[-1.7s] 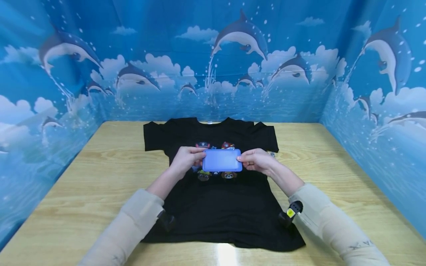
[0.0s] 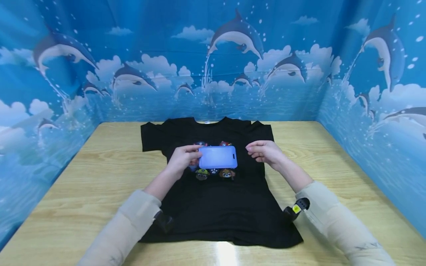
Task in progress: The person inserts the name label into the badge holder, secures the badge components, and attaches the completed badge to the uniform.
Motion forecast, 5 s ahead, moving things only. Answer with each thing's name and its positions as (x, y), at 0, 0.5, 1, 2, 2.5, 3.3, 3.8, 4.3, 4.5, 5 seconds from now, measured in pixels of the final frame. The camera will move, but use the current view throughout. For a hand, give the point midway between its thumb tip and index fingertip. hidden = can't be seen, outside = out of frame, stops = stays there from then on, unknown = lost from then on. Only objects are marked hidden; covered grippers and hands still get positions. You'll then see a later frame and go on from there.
right hand: (246, 149) (267, 145) (272, 146) (268, 152) (272, 158) (273, 159) (272, 158) (266, 154) (266, 152) (263, 150)

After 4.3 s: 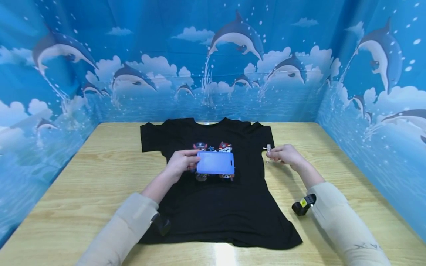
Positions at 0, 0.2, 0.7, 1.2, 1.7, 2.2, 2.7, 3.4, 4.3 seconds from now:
metal badge clip with strap: (269, 150) (268, 148) (266, 146) (258, 147) (254, 148) (249, 149) stops
right hand: (266, 155) (266, 154) (263, 151) (255, 150) (250, 151) (246, 152) (243, 153) stops

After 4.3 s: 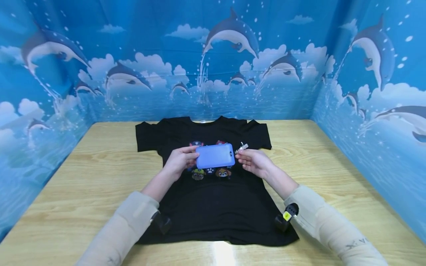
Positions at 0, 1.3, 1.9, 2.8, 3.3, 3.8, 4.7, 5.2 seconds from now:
blue badge holder: (215, 156) (212, 157) (213, 157) (214, 157) (216, 160) (219, 164) (218, 168) (217, 167)
metal badge clip with strap: (242, 148) (237, 148) (236, 146) (233, 141) (228, 138) (221, 137) (219, 141) (216, 141)
left hand: (198, 150) (196, 151) (196, 152) (199, 161) (200, 159) (208, 151) (218, 147) (217, 147)
right hand: (238, 152) (232, 153) (229, 153) (227, 148) (225, 146) (221, 146) (217, 152) (218, 146)

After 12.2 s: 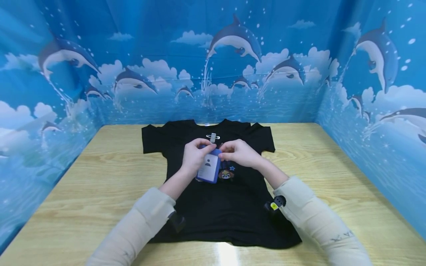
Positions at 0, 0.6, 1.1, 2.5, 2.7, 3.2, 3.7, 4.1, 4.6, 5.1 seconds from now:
blue badge holder: (210, 166) (212, 163) (214, 166) (213, 158) stops
right hand: (218, 156) (218, 153) (216, 139) (219, 141) stops

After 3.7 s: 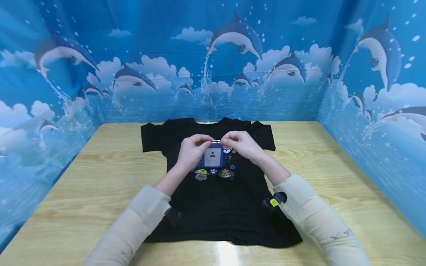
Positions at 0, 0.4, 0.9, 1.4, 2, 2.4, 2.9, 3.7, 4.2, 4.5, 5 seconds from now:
metal badge clip with strap: (216, 141) (216, 142) (217, 141) (217, 142) (217, 143) (217, 144) (216, 145) (214, 146) (215, 139) (215, 135) (208, 133)
left hand: (212, 140) (212, 140) (214, 141) (213, 143) (213, 144) (214, 143) (214, 145) (212, 142) (212, 135) (211, 131) (205, 129)
right hand: (221, 142) (219, 142) (220, 141) (219, 142) (219, 142) (220, 143) (220, 143) (218, 144) (219, 138) (218, 134) (212, 132)

